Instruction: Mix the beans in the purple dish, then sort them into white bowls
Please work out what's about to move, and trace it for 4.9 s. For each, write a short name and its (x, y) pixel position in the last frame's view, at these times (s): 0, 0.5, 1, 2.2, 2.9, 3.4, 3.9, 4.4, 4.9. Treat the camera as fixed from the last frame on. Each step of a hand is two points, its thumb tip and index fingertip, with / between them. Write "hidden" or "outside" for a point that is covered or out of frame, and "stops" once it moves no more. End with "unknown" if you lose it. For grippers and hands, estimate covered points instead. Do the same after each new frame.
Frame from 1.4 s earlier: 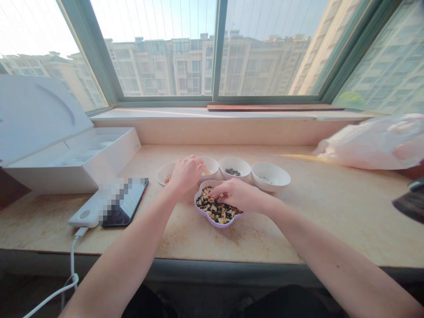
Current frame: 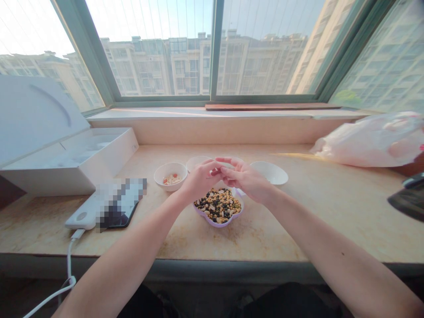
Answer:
small yellow bean: hidden hidden (218, 195) (222, 170) hidden hidden hidden hidden hidden
small pale bean: hidden hidden hidden hidden hidden hidden (217, 195) (219, 177) (220, 171)
left hand: (223, 173)/(226, 174) (200, 168)/(199, 176) (202, 166)/(202, 172) (224, 175)/(227, 174) (200, 168)/(199, 176) (201, 167)/(202, 170) (206, 170)/(209, 171) (219, 173)/(221, 176) (219, 171)/(220, 176)
right hand: (218, 167)/(213, 160) (218, 205)/(219, 201) (221, 198)/(217, 204) (220, 169)/(222, 179) (221, 198)/(220, 204) (222, 196)/(217, 202) (220, 197)/(216, 202) (216, 181)/(222, 176) (217, 173)/(219, 176)

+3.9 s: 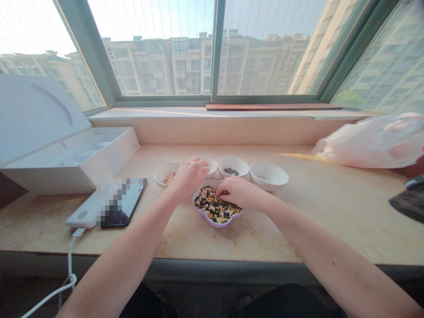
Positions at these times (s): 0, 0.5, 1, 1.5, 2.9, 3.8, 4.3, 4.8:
small pale bean: (217, 195) (219, 177) (220, 171) hidden hidden hidden hidden hidden
small black bean: hidden hidden hidden hidden hidden hidden (217, 193) (219, 174)
left hand: (207, 169)/(209, 171) (220, 173)/(221, 176) (220, 171)/(220, 176) (177, 169)/(178, 175) (176, 165)/(180, 161) (206, 193)/(214, 201) (210, 193)/(216, 200) (219, 177)/(215, 178)
right hand: (220, 197)/(216, 202) (216, 181)/(223, 176) (217, 173)/(220, 176) (231, 192)/(224, 195) (222, 176)/(216, 176) (231, 166)/(228, 162) (231, 167)/(228, 163) (219, 174)/(219, 184)

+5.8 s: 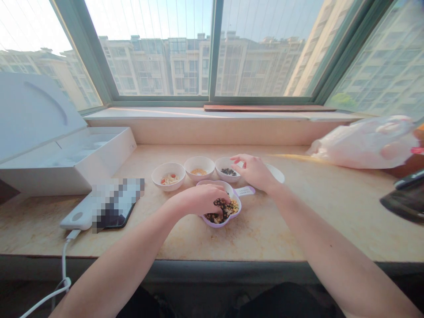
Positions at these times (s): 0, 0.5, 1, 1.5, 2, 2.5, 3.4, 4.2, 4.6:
left hand: (221, 212)/(229, 209) (220, 204)/(226, 212) (216, 177)/(216, 182) (200, 164)/(201, 159) (201, 167)/(202, 163) (200, 169)/(203, 167) unknown
right hand: (232, 166)/(229, 161) (230, 165)/(228, 163) (227, 169)/(225, 171) (214, 214)/(206, 205) (217, 206)/(209, 206) (217, 200)/(213, 205) (227, 169)/(223, 171) (231, 166)/(229, 165) (226, 171)/(224, 171)

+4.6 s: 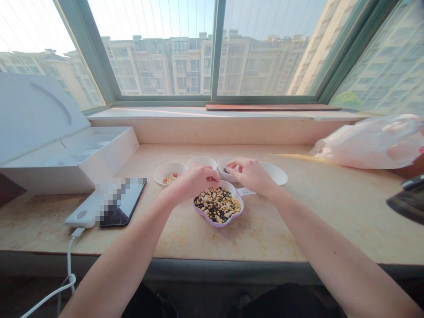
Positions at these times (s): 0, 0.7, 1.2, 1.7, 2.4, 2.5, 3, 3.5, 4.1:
left hand: (216, 184)/(218, 189) (173, 177)/(175, 182) (173, 183)/(173, 187) (175, 182)/(173, 185) (220, 197)/(224, 200) (219, 199)/(223, 202) (221, 198)/(225, 203) (217, 177)/(216, 183) (199, 165)/(203, 161)
right hand: (228, 171)/(226, 171) (221, 200)/(224, 204) (222, 197)/(219, 201) (214, 196)/(224, 202) (237, 165)/(232, 166) (236, 165)/(232, 166) (233, 166)/(231, 167) (230, 168)/(228, 168) (208, 215)/(203, 199)

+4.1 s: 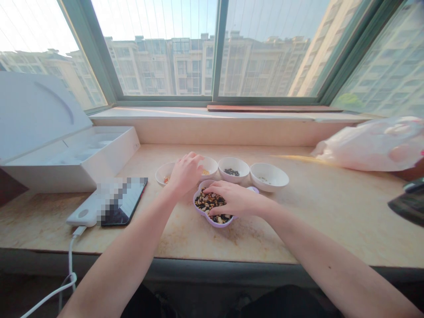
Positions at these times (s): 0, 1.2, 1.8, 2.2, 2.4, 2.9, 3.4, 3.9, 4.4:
small yellow bean: hidden hidden (213, 194) (217, 173) (222, 170) hidden hidden hidden hidden
left hand: (200, 166)/(204, 162) (202, 169)/(207, 167) (206, 170)/(212, 168) (215, 173)/(223, 171) (223, 174)/(225, 175) (202, 166)/(206, 170) (197, 164)/(203, 162) (201, 167)/(205, 164) (203, 167)/(209, 166)
right hand: (209, 215)/(203, 199) (214, 203)/(212, 205) (212, 196)/(213, 198) (215, 175)/(216, 181) (220, 169)/(222, 180) (212, 195)/(211, 190) (216, 207)/(209, 203) (216, 203)/(212, 205) (211, 198)/(212, 201)

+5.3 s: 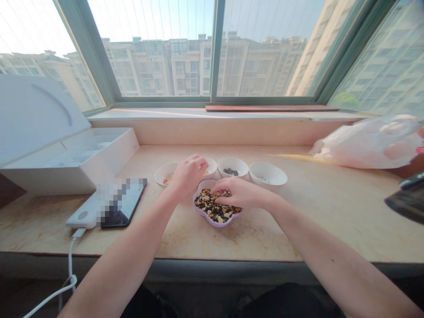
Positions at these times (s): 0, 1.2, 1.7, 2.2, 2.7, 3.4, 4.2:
small pale bean: hidden (211, 178) (219, 173) hidden hidden hidden hidden
left hand: (205, 165)/(206, 172) (210, 167)/(213, 166) (218, 174)/(220, 177) (174, 175)/(176, 177) (177, 174)/(177, 177) (178, 174)/(178, 176) (224, 216)/(231, 211)
right hand: (216, 200)/(211, 200) (214, 184)/(208, 183) (215, 176)/(218, 174) (214, 215)/(203, 204) (212, 208)/(206, 210) (212, 200)/(204, 203) (236, 165)/(231, 163)

